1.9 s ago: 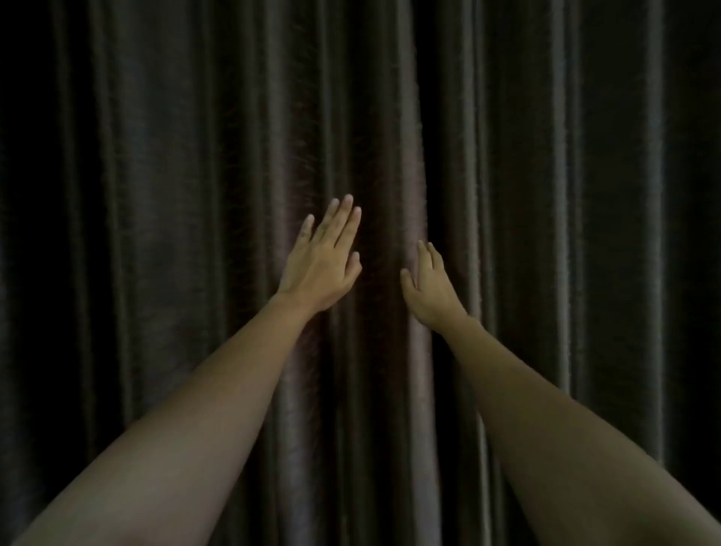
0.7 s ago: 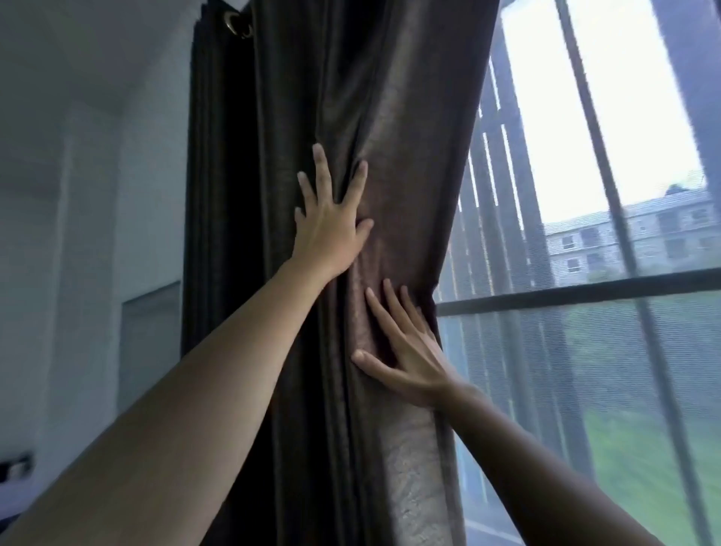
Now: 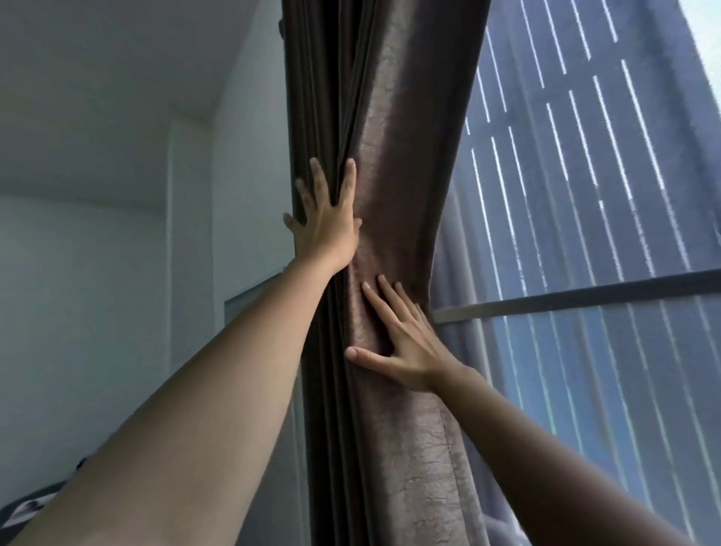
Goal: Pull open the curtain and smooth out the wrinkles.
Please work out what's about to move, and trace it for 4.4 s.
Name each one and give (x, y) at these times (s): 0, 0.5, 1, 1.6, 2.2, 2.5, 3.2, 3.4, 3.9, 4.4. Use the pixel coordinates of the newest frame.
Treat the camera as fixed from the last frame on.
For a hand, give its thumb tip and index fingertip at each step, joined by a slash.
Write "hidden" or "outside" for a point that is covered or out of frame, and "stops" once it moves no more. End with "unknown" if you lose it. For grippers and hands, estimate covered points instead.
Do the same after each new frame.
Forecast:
brown curtain panel: (377, 259) (348, 284) (343, 301) (345, 277) (420, 118) hidden hidden hidden hidden hidden
left hand: (354, 220)/(344, 161) (322, 267)/(297, 249) (323, 331)/(314, 328) (365, 300)/(311, 242) outside unknown
right hand: (345, 354)/(362, 280) (311, 371)/(326, 309) (359, 360)/(347, 314) (421, 310)/(401, 253) unknown

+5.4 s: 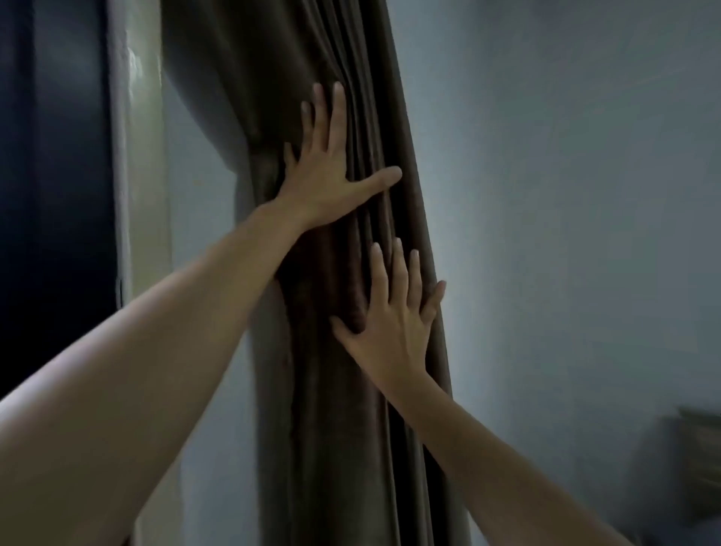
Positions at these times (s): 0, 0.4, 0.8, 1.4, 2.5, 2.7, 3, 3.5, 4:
brown curtain panel: (349, 265) (363, 369) (366, 535) outside outside outside outside outside outside
left hand: (398, 174)/(333, 87) (350, 249)/(287, 175) (265, 493)/(125, 426) outside outside outside outside outside outside
right hand: (329, 320)/(379, 245) (313, 439)/(389, 330) outside/(379, 454) outside outside outside outside outside outside

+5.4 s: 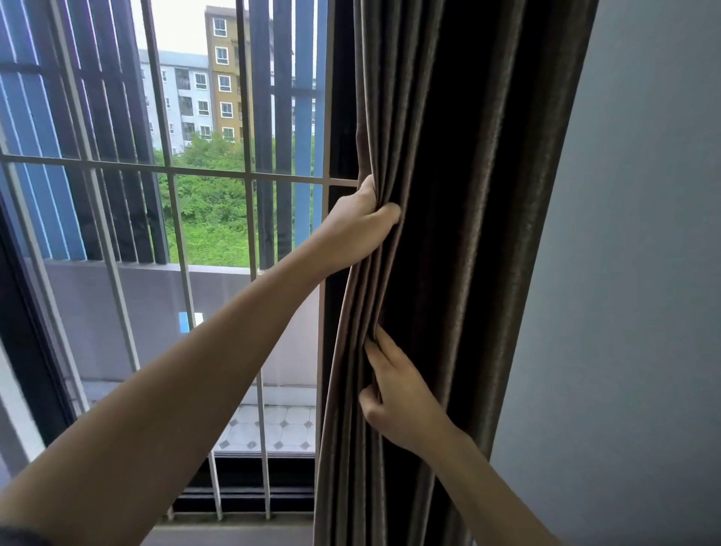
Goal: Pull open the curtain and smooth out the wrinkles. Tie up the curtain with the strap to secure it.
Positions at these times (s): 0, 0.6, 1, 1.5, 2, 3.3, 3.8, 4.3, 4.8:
brown curtain panel: (439, 265) (437, 266) (438, 273) (437, 279) (410, 275) (419, 269) (464, 279) (570, 297) (578, 306)
left hand: (400, 208)/(401, 198) (392, 217)/(394, 202) (427, 217)/(410, 199) (413, 219)/(399, 176) (415, 215)/(416, 180) (429, 213)/(433, 183) (426, 223)/(428, 219) (436, 372)/(420, 364) (439, 378)/(436, 378)
right hand: (364, 385)/(356, 330) (401, 327)/(405, 284) (380, 382)/(366, 341) (482, 263)/(520, 215) (411, 326)/(394, 292) (379, 284)/(396, 255) (442, 317)/(449, 304) (542, 310)/(538, 300) (545, 308)/(553, 296)

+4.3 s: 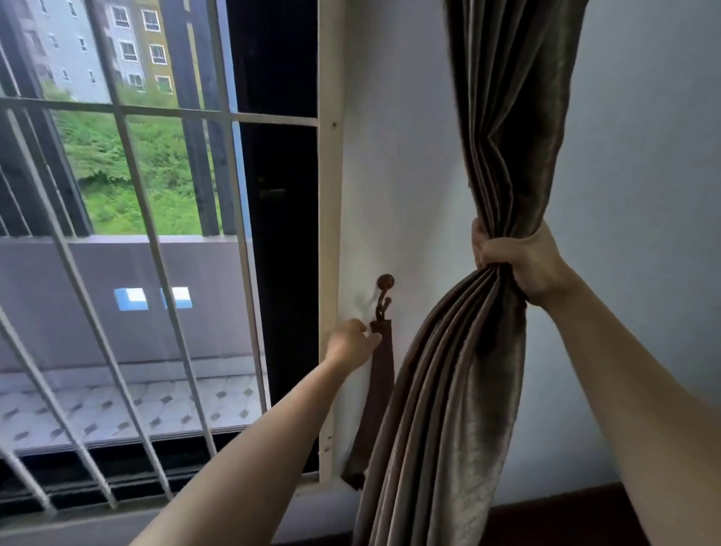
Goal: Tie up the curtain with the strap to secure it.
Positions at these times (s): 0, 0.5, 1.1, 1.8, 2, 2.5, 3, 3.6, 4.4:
brown curtain panel: (507, 242) (515, 251) (384, 256) (334, 236) (338, 235) (344, 237) (343, 237) (339, 230) (345, 247)
brown fabric tieback strap: (375, 405) (380, 404) (270, 364) (389, 404) (429, 388) (394, 362) (402, 345) (347, 324) (345, 328)
left hand: (378, 332)/(364, 326) (381, 339)/(379, 339) (329, 315)/(315, 330) (360, 315)/(366, 317) (369, 304)/(341, 288) (377, 277)/(331, 250) (376, 278)/(331, 253) (338, 292)/(350, 265) (341, 290)/(345, 277)
right hand: (477, 259)/(474, 247) (482, 256)/(489, 242) (361, 256)/(358, 245) (301, 179)/(322, 165) (308, 183)/(317, 187) (334, 227)/(321, 209) (392, 262)/(386, 258) (337, 325)/(348, 255) (344, 324)/(367, 260)

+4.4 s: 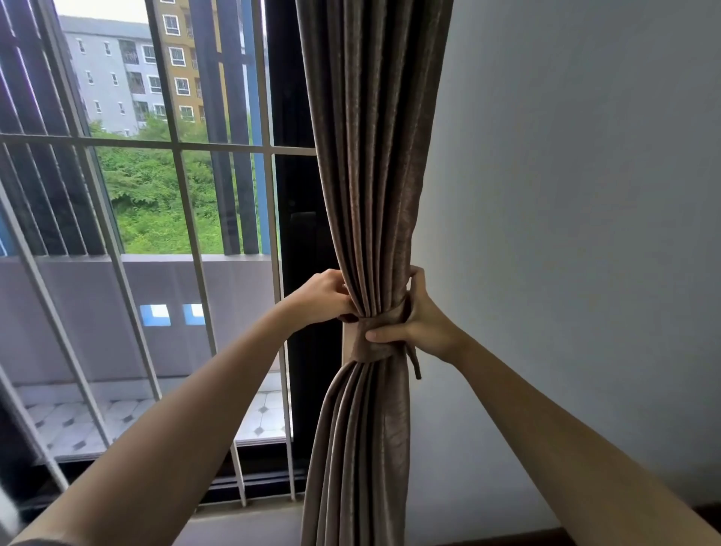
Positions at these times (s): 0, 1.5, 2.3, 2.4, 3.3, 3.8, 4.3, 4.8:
brown curtain panel: (374, 265) (364, 257) (358, 270) (358, 270) (358, 268) (368, 259) (381, 267) (384, 260)
brown fabric tieback strap: (372, 340) (359, 335) (359, 335) (361, 343) (355, 327) (360, 326) (368, 324) (375, 330)
left hand: (368, 304)/(371, 293) (343, 293)/(346, 285) (351, 352)/(336, 366) (366, 343)/(352, 356) (282, 291)/(281, 289) (313, 286)/(312, 289) (325, 283)/(331, 274) (354, 287)/(354, 290)
right hand: (371, 336)/(392, 277) (348, 321)/(364, 290) (395, 349)/(370, 304) (405, 350)/(371, 303) (372, 331)/(385, 291) (357, 335)/(386, 271) (376, 319)/(391, 279) (377, 319)/(404, 255)

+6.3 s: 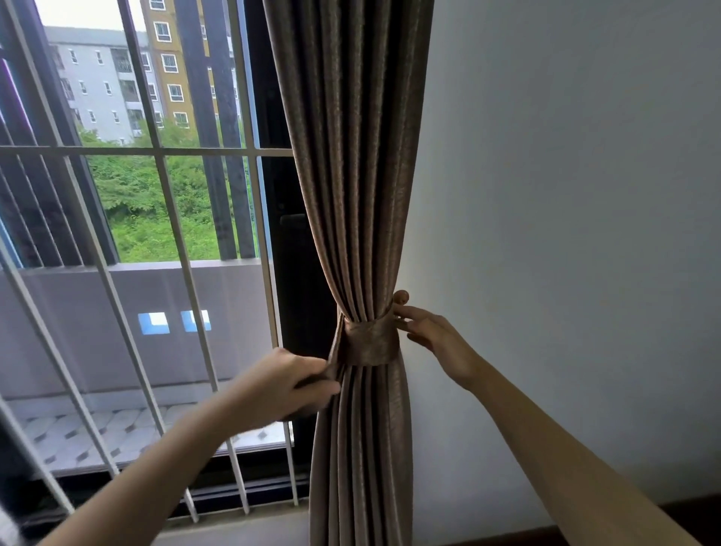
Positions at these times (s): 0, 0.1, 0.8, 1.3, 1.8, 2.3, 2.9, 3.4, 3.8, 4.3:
brown fabric tieback strap: (367, 342) (369, 343) (380, 330) (384, 331) (376, 329) (383, 334) (381, 332) (381, 326) (369, 334) (371, 330)
left hand: (341, 383)/(326, 395) (371, 384)/(355, 400) (378, 339)/(377, 342) (370, 323)/(353, 318) (365, 324)/(346, 320) (374, 324)/(359, 318) (372, 324)/(358, 318) (368, 333)/(367, 309) (338, 332)/(346, 335) (347, 329)/(353, 326)
right hand: (409, 324)/(388, 307) (410, 338)/(386, 309) (400, 380)/(393, 321) (426, 321)/(416, 318) (404, 311)/(399, 313) (407, 324)/(396, 319) (401, 329)/(398, 320) (407, 317)/(405, 313) (400, 309)/(392, 320) (393, 299)/(400, 319)

